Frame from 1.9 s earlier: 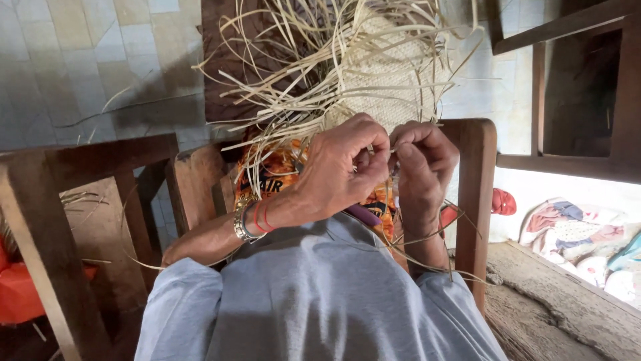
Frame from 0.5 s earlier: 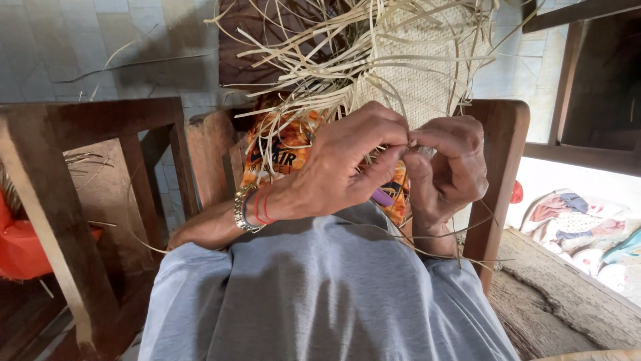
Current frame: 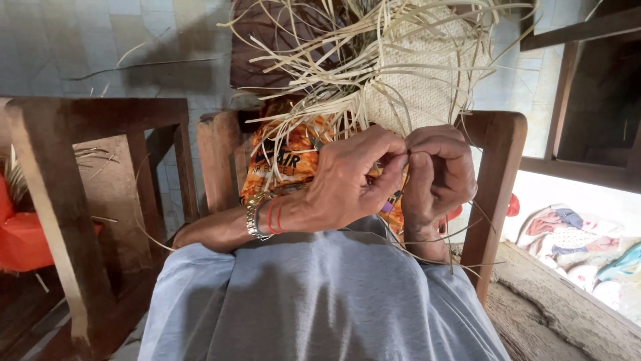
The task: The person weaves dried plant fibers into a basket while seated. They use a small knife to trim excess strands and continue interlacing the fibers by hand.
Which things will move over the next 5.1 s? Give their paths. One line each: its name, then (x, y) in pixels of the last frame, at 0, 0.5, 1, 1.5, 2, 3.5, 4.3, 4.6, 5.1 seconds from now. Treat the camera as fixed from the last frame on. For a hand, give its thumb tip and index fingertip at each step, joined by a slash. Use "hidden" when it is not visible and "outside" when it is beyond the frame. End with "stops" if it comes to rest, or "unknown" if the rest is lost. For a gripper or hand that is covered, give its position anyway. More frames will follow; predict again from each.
thin dried fiber strand: (409, 154) (412, 145) (414, 137) (417, 136) (422, 125) (390, 129) (409, 167) (397, 122) (399, 129)
left hand: (396, 157)/(407, 159) (395, 153)/(404, 154) (395, 145)/(396, 150) (393, 137)/(395, 145) (381, 129)/(384, 134) (287, 13)/(288, 19) (388, 98)/(384, 87) (384, 115)/(384, 97) (394, 149)/(387, 144)
right hand: (416, 149)/(414, 148) (440, 127)/(433, 133) (443, 116)/(435, 121) (455, 111)/(447, 115) (475, 108)/(470, 109) (507, 153)/(499, 156) (428, 178)/(415, 166) (390, 144)/(406, 104) (422, 145)/(417, 90)

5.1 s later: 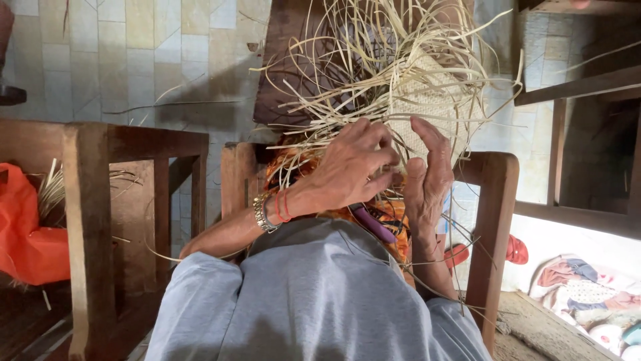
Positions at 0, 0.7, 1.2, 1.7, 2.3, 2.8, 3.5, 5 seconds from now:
woven straw basket with loose ends: (423, 98) (423, 98) (423, 98) (420, 100) (419, 103) (413, 123) (402, 124) (399, 142)
thin dried fiber strand: (401, 155) (367, 156) (343, 125) (369, 132) (376, 130) (370, 133) (393, 146) (389, 151)
left hand: (397, 173)/(390, 169) (372, 154)/(382, 160) (340, 120)/(359, 126) (366, 132)/(363, 129) (367, 127)/(365, 131) (360, 133)/(359, 140) (360, 142)/(363, 139) (373, 146)/(371, 150)
right hand: (419, 163)/(416, 120) (399, 148)/(399, 123) (389, 142)/(386, 128) (390, 144)/(382, 130) (390, 151)/(383, 138) (384, 156)/(381, 152) (376, 139)/(378, 142) (388, 152)/(385, 153)

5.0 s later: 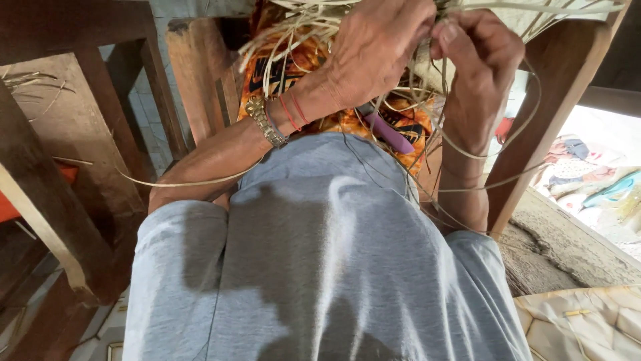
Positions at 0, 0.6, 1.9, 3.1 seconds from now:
woven straw basket with loose ends: (461, 12) (473, 8) outside outside
thin dried fiber strand: (446, 30) (444, 31) (470, 40) (439, 65)
left hand: (420, 22)/(417, 29) (405, 25)/(413, 17) (428, 28)/(425, 35) (415, 23)/(424, 20)
right hand: (442, 31)/(436, 33) (433, 21)/(435, 12) (445, 34)/(432, 40) (423, 58)/(424, 60)

